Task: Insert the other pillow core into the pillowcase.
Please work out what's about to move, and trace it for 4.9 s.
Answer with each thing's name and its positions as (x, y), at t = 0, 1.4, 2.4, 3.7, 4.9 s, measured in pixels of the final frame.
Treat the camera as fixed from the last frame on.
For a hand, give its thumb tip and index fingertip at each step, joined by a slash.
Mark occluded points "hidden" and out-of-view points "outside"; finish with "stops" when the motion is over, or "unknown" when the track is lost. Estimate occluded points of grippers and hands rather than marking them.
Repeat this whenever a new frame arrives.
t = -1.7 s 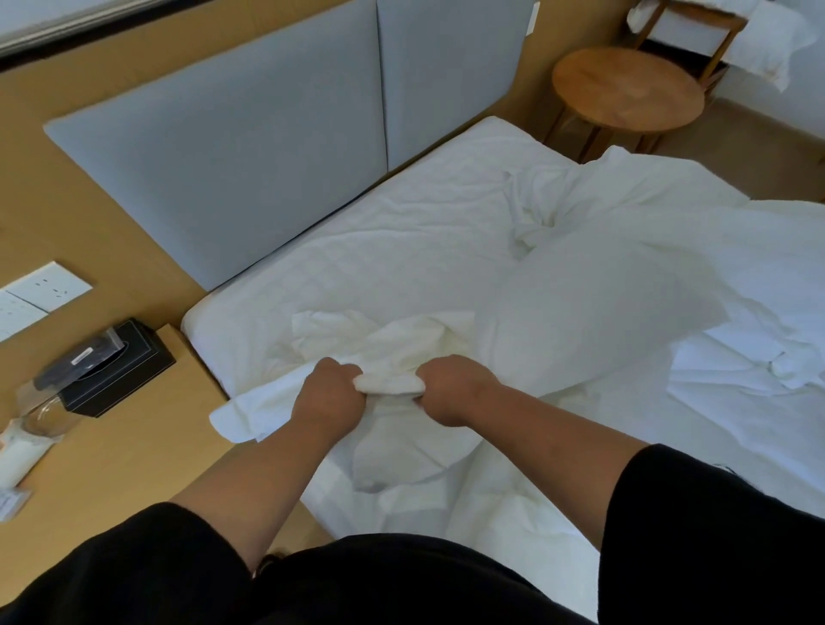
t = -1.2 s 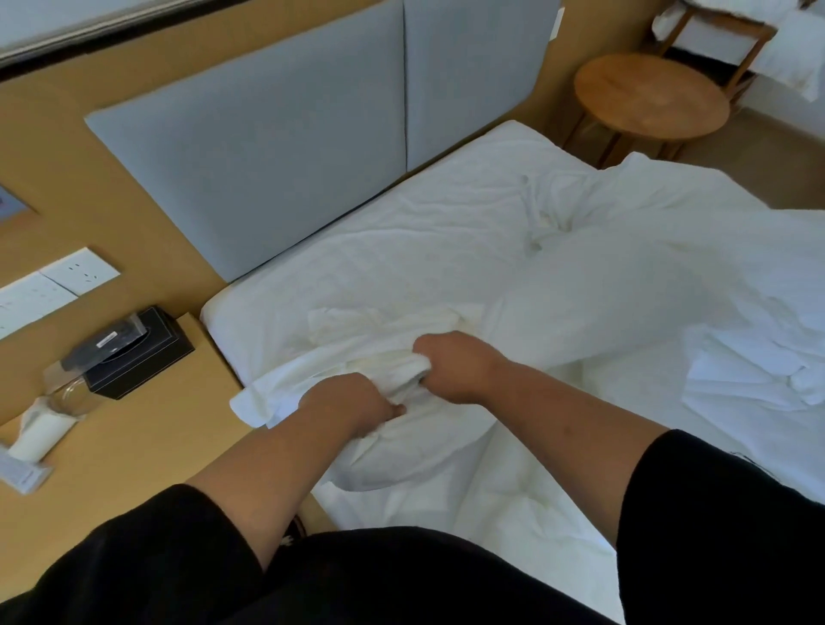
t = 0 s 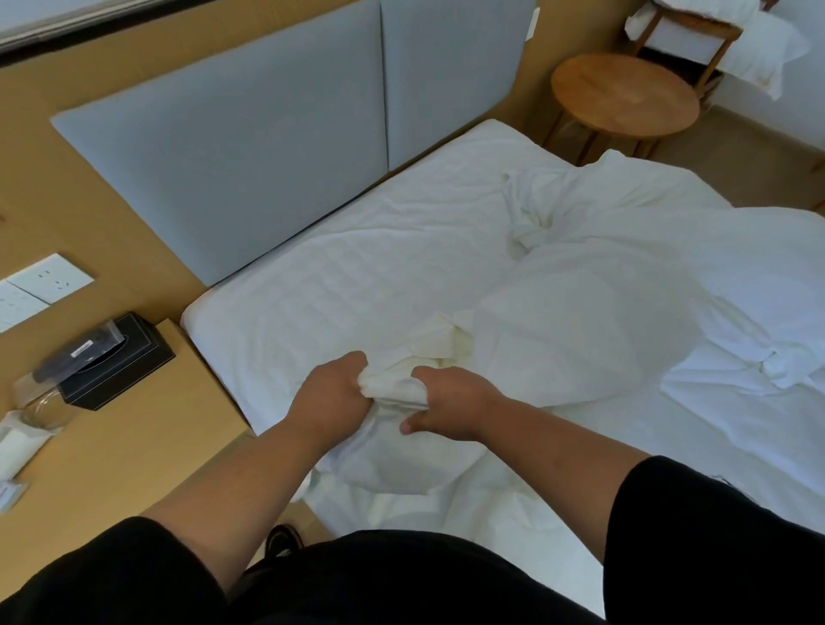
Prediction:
white duvet cover: (541, 316) (539, 316) (561, 314) (482, 391) (439, 295)
left hand: (364, 386)/(356, 390) (362, 386)/(364, 389) (399, 387)/(396, 394) (384, 429)/(380, 399) (302, 260)/(307, 268)
right hand: (402, 418)/(415, 393) (415, 426)/(418, 417) (428, 365)/(449, 337) (447, 514)/(461, 512) (430, 435)/(453, 438)

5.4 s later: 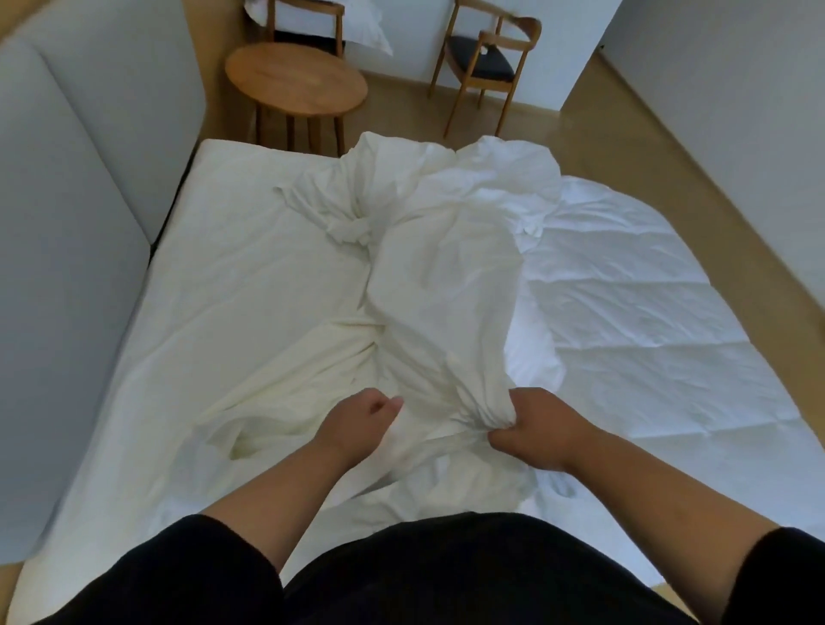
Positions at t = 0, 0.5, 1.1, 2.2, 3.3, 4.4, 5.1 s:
white duvet cover: (425, 316) (449, 300) (481, 293) (463, 288) (478, 292) (474, 283) (450, 287)
left hand: (400, 397)/(391, 417) (457, 355)/(474, 354) (518, 398)/(510, 407) (455, 390)/(458, 368) (463, 406)/(465, 403) (447, 366)/(441, 359) (402, 366)/(400, 360)
right hand: (490, 439)/(489, 426) (494, 454)/(501, 441) (469, 387)/(453, 402) (467, 382)/(458, 389) (465, 425)/(460, 432) (488, 368)/(497, 347) (504, 366)/(483, 365)

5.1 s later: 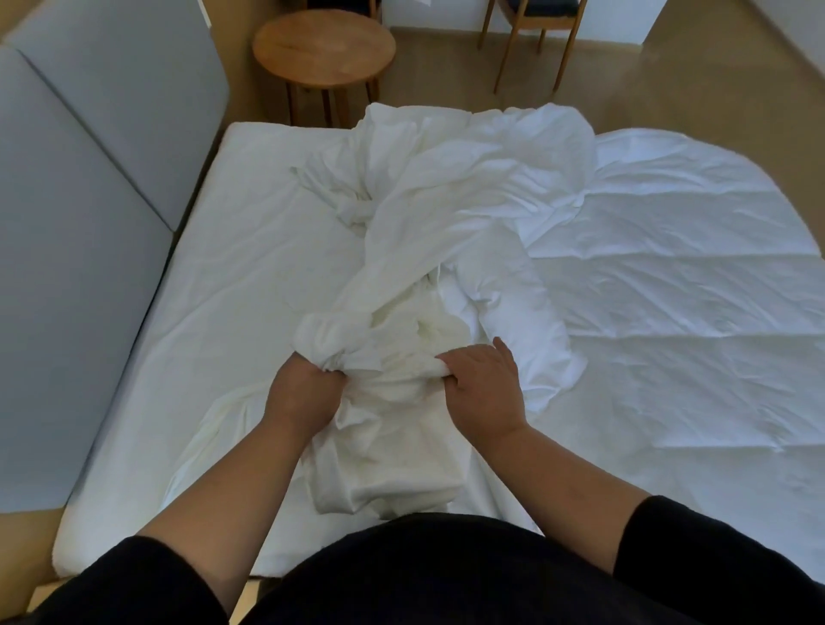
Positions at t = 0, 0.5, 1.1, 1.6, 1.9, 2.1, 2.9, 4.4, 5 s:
white duvet cover: (400, 277) (418, 274) (410, 276) (399, 278) (400, 287) (397, 288) (427, 309) (411, 276) (436, 302)
left hand: (341, 365)/(342, 358) (433, 403)/(429, 415) (384, 398)/(396, 386) (343, 352)/(335, 320) (362, 391)/(368, 346) (363, 411)/(375, 368) (368, 441)/(377, 424) (422, 316)/(423, 336) (378, 385)/(400, 362)
right hand: (457, 369)/(439, 366) (407, 443)/(391, 435) (421, 415)/(422, 386) (464, 459)/(483, 487) (449, 446)/(442, 407) (386, 425)/(394, 386) (490, 422)/(485, 410) (449, 387)/(445, 362) (461, 499)/(481, 509)

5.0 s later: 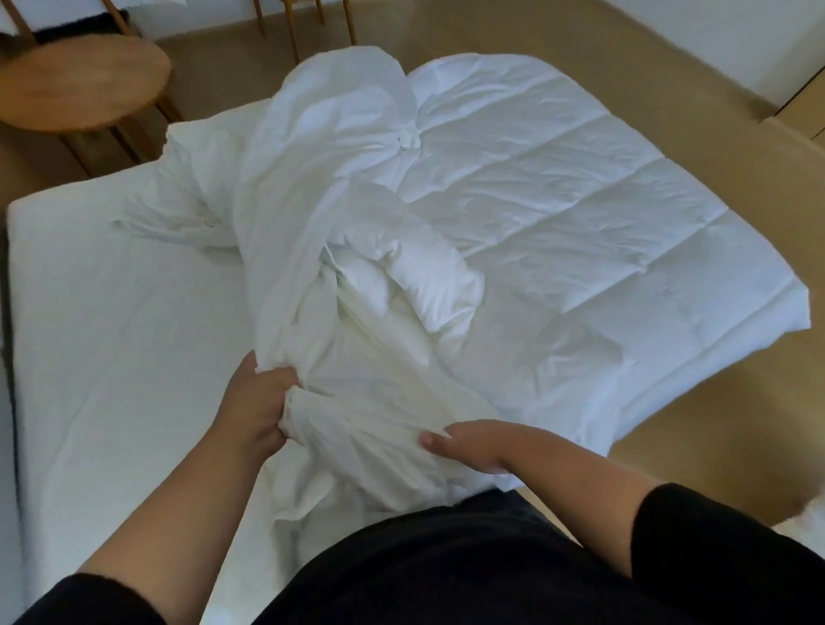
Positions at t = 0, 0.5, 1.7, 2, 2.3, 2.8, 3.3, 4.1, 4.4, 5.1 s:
white duvet cover: (309, 277) (317, 284) (273, 285) (266, 276) (255, 280) (270, 293) (267, 348) (306, 327) (297, 313) (368, 329)
white quilted duvet: (567, 238) (567, 238) (567, 238) (567, 238) (567, 238) (567, 238) (567, 238) (567, 238) (567, 238) (594, 274)
left hand: (293, 378)/(302, 346) (362, 405)/(370, 380) (298, 371)/(312, 384) (306, 406)/(314, 383) (272, 394)/(286, 370) (287, 408)/(304, 371) (253, 439)/(226, 422) (361, 432)/(360, 436) (288, 403)/(285, 374) (414, 424)/(386, 392)
right hand: (415, 432)/(444, 435) (394, 351)/(385, 383) (335, 430)/(338, 435) (319, 428)/(330, 435) (353, 426)/(332, 395) (402, 382)/(396, 385) (361, 441)/(365, 425) (402, 466)/(386, 463) (412, 448)/(406, 414) (564, 403)/(584, 427)

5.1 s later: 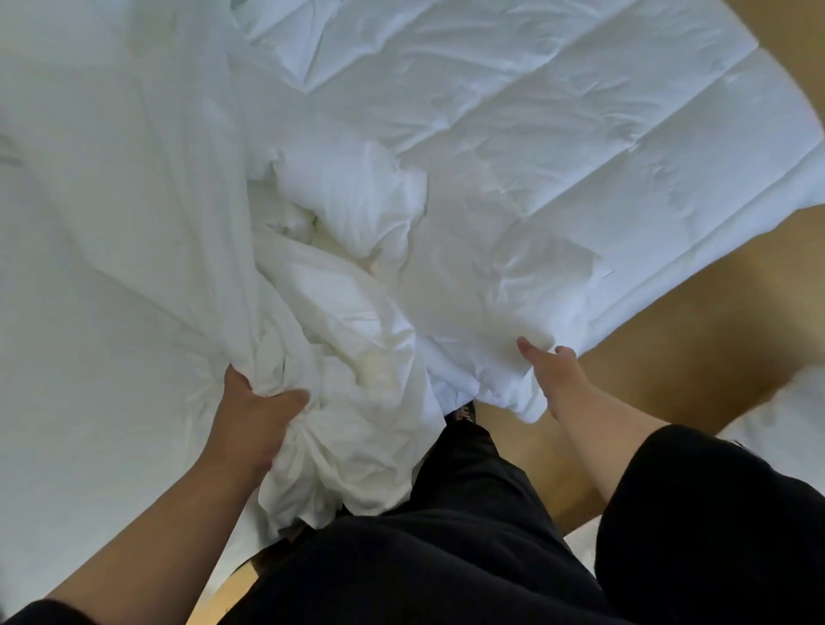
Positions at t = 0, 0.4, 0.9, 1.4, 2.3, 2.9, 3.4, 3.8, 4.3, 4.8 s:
white duvet cover: (232, 277) (211, 260) (147, 256) (191, 330) (156, 290) (180, 353) (226, 364) (172, 334) (199, 312) (243, 337)
white quilted duvet: (541, 167) (590, 131) (478, 208) (356, 291) (327, 156) (333, 247) (412, 225) stops
left hand: (309, 393)/(276, 353) (274, 395)/(237, 374) (258, 403)/(263, 362) (228, 445)/(219, 405) (189, 400)/(139, 372) (229, 430)/(169, 408) (288, 474)/(236, 445) (287, 439)/(253, 405) (328, 446)/(320, 396) (261, 455)/(246, 404)
right hand: (515, 333)/(542, 353) (441, 209)/(436, 192) unknown

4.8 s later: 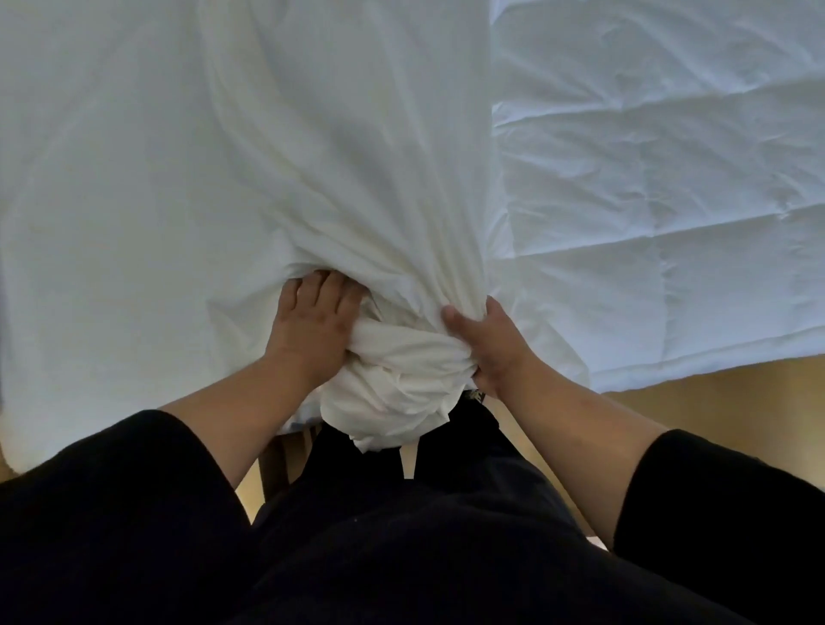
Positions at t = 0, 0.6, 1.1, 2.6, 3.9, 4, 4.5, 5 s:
white duvet cover: (380, 219) (401, 216) (434, 190) (434, 57) (459, 103) (472, 107) (495, 84) (452, 143)
left hand: (339, 344)/(346, 288) (387, 356)/(378, 273) (489, 315)/(469, 259) (513, 256)/(473, 209) (446, 308)/(435, 301) (449, 310)/(446, 322) (533, 287)/(515, 296) (457, 344)/(435, 376)
right hand: (438, 304)/(449, 299) (462, 357)/(463, 345) (527, 324)/(494, 282) (483, 287)/(503, 214) (682, 118)/(677, 160) (713, 128)/(700, 163) (522, 280)/(493, 285) (556, 259)/(600, 245)

